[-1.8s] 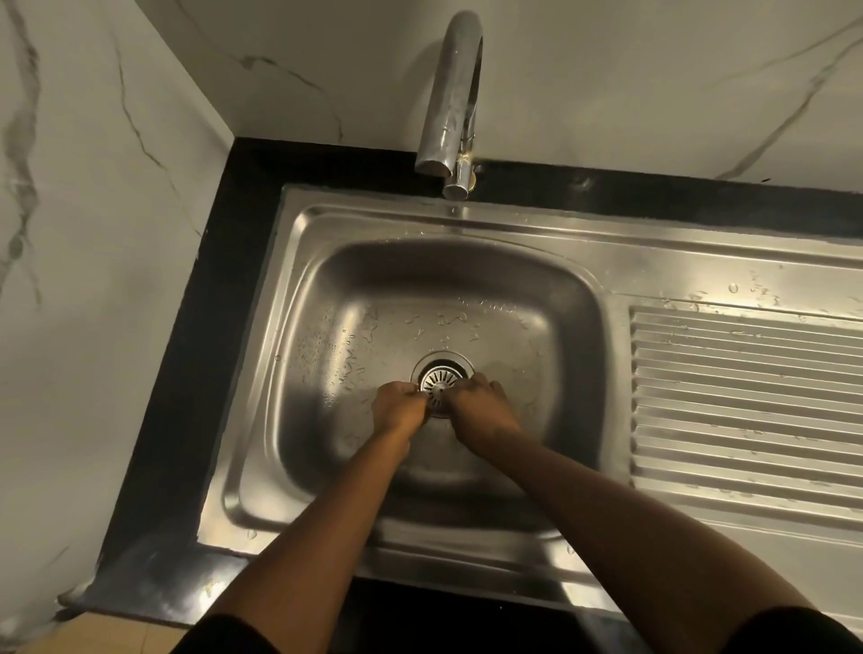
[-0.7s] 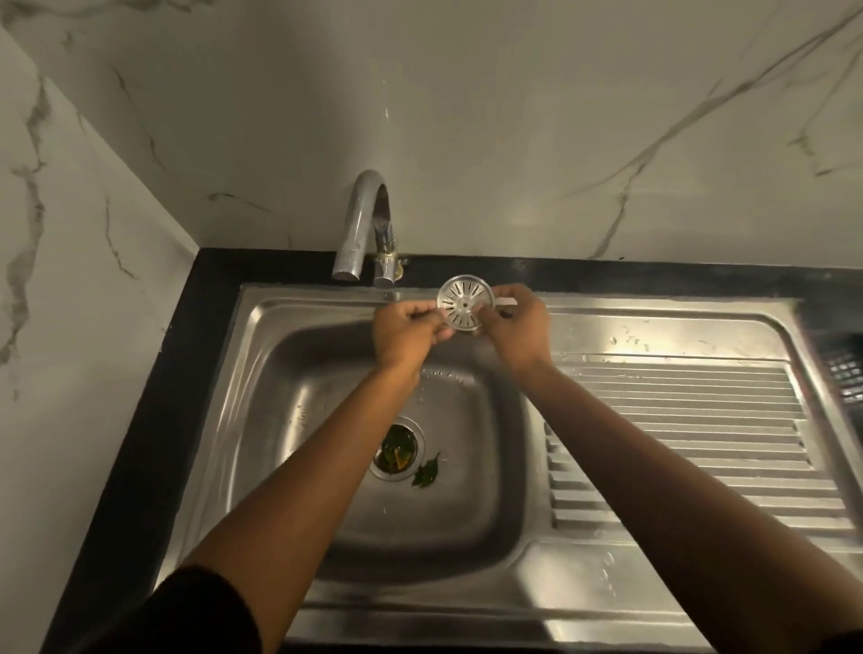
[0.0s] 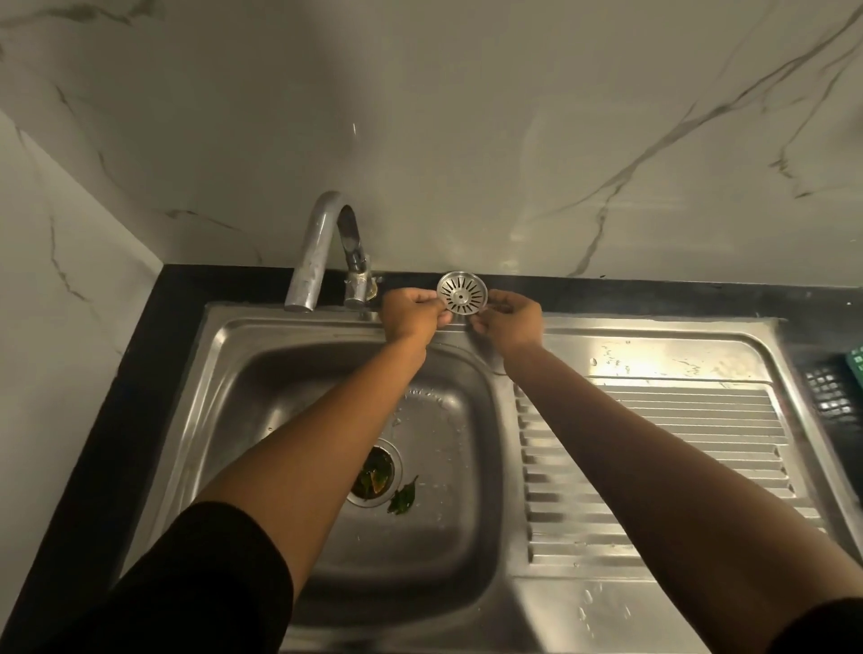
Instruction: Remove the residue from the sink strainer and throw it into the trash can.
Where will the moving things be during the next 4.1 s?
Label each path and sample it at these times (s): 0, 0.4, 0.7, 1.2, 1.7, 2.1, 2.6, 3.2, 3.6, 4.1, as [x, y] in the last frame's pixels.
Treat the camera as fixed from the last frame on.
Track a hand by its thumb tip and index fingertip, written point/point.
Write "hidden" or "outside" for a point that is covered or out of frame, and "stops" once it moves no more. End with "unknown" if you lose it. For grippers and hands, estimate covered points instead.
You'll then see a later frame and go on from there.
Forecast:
green leafy food scraps: [378, 476] [378, 476] [378, 476] [381, 467] [383, 477] [373, 465] [344, 493] outside outside outside
left hand: [441, 306]/[437, 301] [403, 360]/[408, 361] [368, 458]/[368, 439] [380, 481]/[375, 447] [393, 491]/[390, 467] [379, 472]/[372, 454] [348, 489]/[345, 475] outside/[157, 649] outside outside
right hand: [478, 318]/[488, 299] [448, 365]/[440, 351] [406, 481]/[395, 463] [408, 515]/[403, 501] [420, 492]/[420, 490] [411, 487]/[417, 492] [369, 499]/[370, 493] outside/[199, 639] outside outside

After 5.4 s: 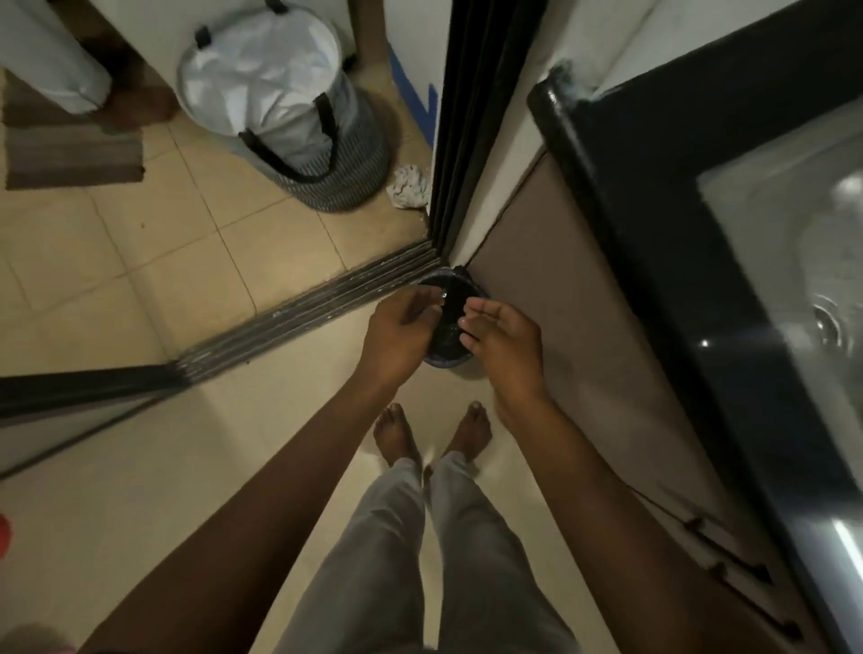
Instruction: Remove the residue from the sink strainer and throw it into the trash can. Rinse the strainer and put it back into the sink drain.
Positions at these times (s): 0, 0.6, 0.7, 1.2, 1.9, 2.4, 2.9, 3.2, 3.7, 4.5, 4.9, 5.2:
left hand: [429, 310]/[440, 297] [602, 347]/[621, 328] [683, 366]/[706, 343] outside outside outside outside outside outside outside outside outside
right hand: [469, 319]/[467, 304] [671, 392]/[675, 365] [756, 414]/[757, 383] outside outside outside outside outside outside outside outside outside

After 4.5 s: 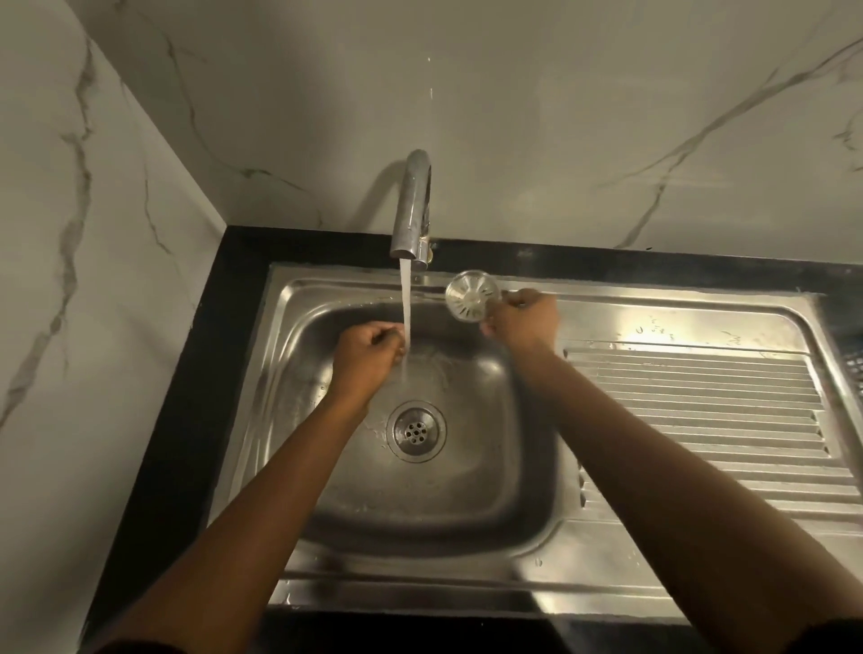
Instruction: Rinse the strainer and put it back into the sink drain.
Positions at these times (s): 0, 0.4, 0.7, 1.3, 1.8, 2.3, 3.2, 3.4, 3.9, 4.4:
round metal sink strainer: [472, 295] [406, 350] [382, 349] [403, 348] [421, 351] [394, 346] [439, 382] [442, 376] [439, 366] [424, 402]
left hand: [396, 334]/[407, 332] [397, 370]/[405, 365] [377, 371]/[378, 365] [396, 365]/[410, 376] [393, 361]/[404, 379] [378, 368]/[388, 367] [395, 286]/[407, 249] [402, 266]/[397, 241] [405, 285]/[421, 263] [400, 397]/[399, 395]
right hand: [488, 307]/[495, 305] [428, 346]/[429, 349] [419, 345]/[407, 346] [412, 327]/[405, 332] [450, 344]/[437, 339] [409, 337]/[401, 329] [457, 384]/[455, 377] [461, 380]/[461, 375] [457, 367]/[460, 362] [444, 407]/[448, 401]

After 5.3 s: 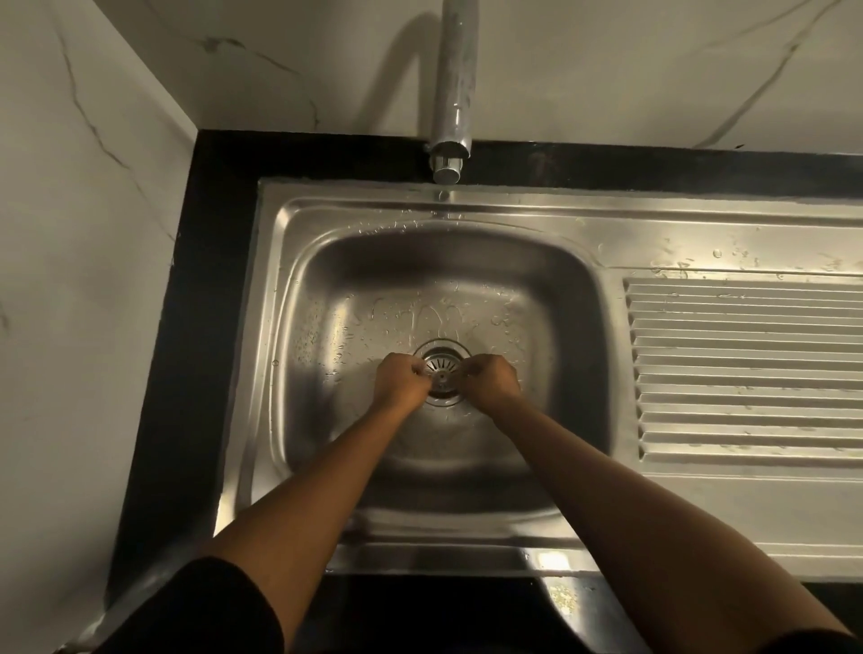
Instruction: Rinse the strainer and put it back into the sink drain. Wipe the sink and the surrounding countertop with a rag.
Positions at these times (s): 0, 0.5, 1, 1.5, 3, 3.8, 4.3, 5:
left hand: [419, 383]/[433, 378] [419, 382]/[424, 360] [485, 371]/[483, 340] [691, 452]/[701, 440] outside outside outside outside
right hand: [462, 382]/[461, 372] [472, 386]/[465, 367] [504, 417]/[508, 374] [764, 492]/[761, 464] outside outside outside outside

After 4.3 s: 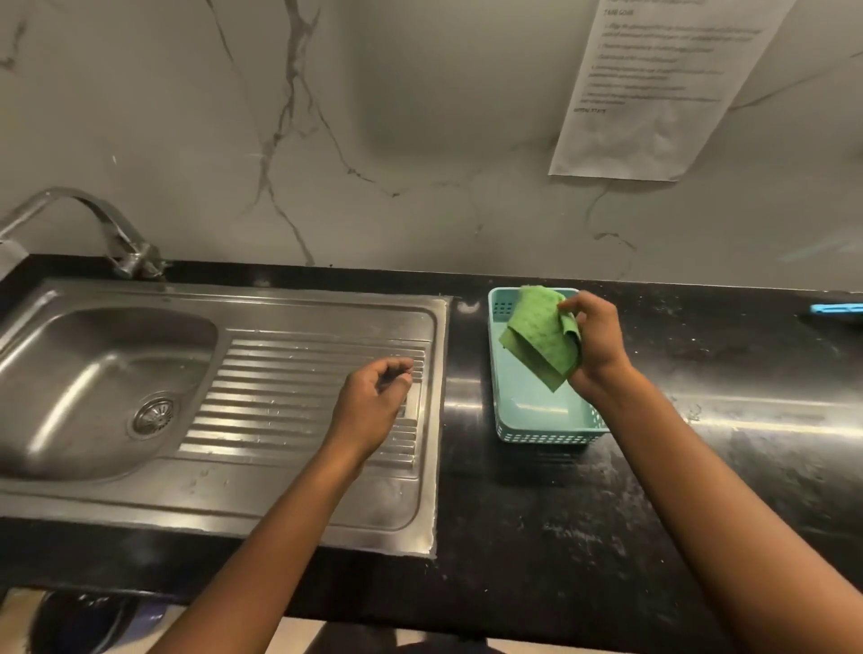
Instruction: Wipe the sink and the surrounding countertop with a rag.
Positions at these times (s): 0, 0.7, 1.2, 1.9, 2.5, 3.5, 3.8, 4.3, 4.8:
green cleaning rag: [542, 336] [426, 391] [356, 415] [391, 424] [240, 425] [184, 459] [273, 481] [213, 489] [239, 492]
left hand: [404, 375]/[412, 360] [290, 387]/[304, 376] [238, 409]/[250, 397] [213, 430]/[221, 421] [170, 404]/[176, 396] [138, 412]/[143, 404] [143, 412]/[152, 405] [145, 418]/[149, 411] [158, 407]/[171, 403]
right hand: [556, 305]/[536, 302] [402, 427]/[408, 397] [323, 443]/[337, 401] [378, 460]/[384, 428] [194, 473]/[202, 428] [140, 499]/[140, 455] [267, 529]/[253, 485] [177, 531]/[184, 494] [222, 535]/[220, 493]

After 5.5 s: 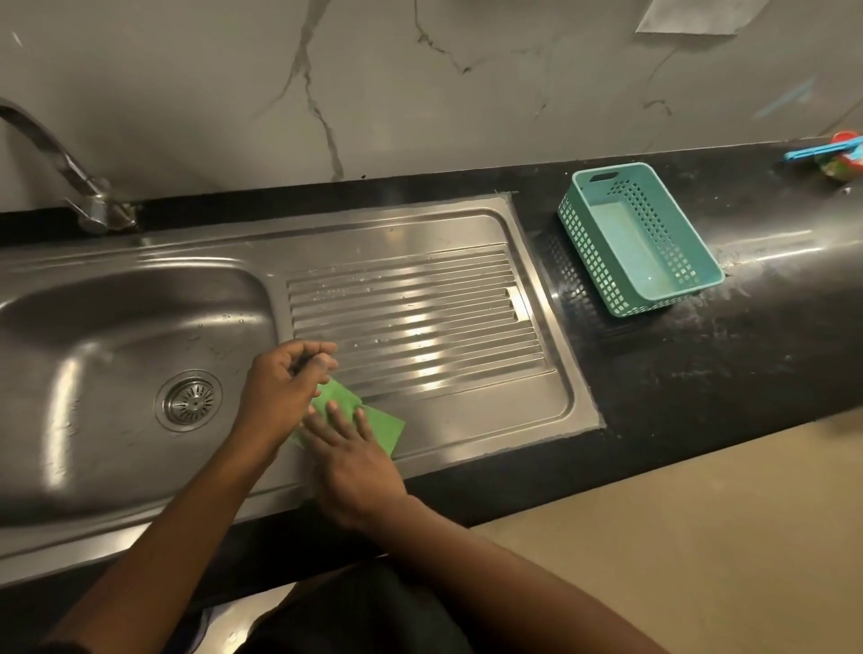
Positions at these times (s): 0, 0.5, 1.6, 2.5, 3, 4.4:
green cleaning rag: [351, 415] [548, 366] [361, 327] [350, 356] [437, 336] [396, 313]
left hand: [326, 357]/[336, 349] [330, 351]/[344, 338] [239, 366]/[251, 356] [260, 359]/[274, 349] [249, 375]/[262, 367] [242, 371]/[253, 359]
right hand: [318, 480]/[304, 422] [555, 412]/[557, 375] [380, 371]/[361, 336] [372, 405]/[353, 371] [433, 393]/[434, 343] [410, 354]/[397, 321]

